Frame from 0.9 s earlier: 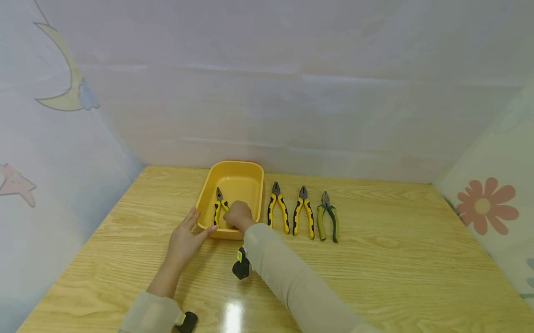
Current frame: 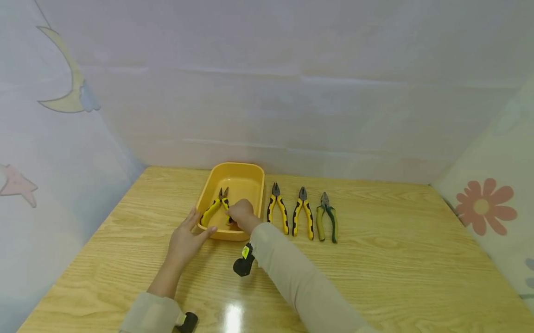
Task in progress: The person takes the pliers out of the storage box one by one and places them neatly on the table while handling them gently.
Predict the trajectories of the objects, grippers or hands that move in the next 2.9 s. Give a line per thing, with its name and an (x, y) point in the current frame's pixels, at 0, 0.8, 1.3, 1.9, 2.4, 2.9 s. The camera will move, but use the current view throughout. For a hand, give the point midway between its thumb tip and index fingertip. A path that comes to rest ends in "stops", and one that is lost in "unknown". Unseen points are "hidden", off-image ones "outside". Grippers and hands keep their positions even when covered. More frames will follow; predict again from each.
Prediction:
yellow and black needle-nose pliers: (222, 203) (224, 191) (221, 191) (229, 196) (245, 199) hidden
right hand: (232, 213) (235, 205) (236, 205) (246, 210) (262, 214) unknown

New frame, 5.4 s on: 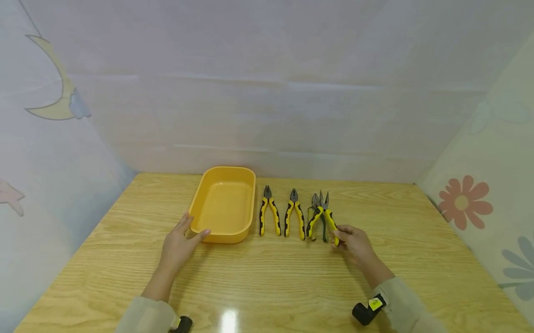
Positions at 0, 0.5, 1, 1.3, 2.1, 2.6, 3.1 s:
yellow and black needle-nose pliers: (324, 212) (336, 214) (344, 216) (345, 216) (342, 216) (342, 216) hidden
right hand: (341, 230) (352, 232) (362, 233) stops

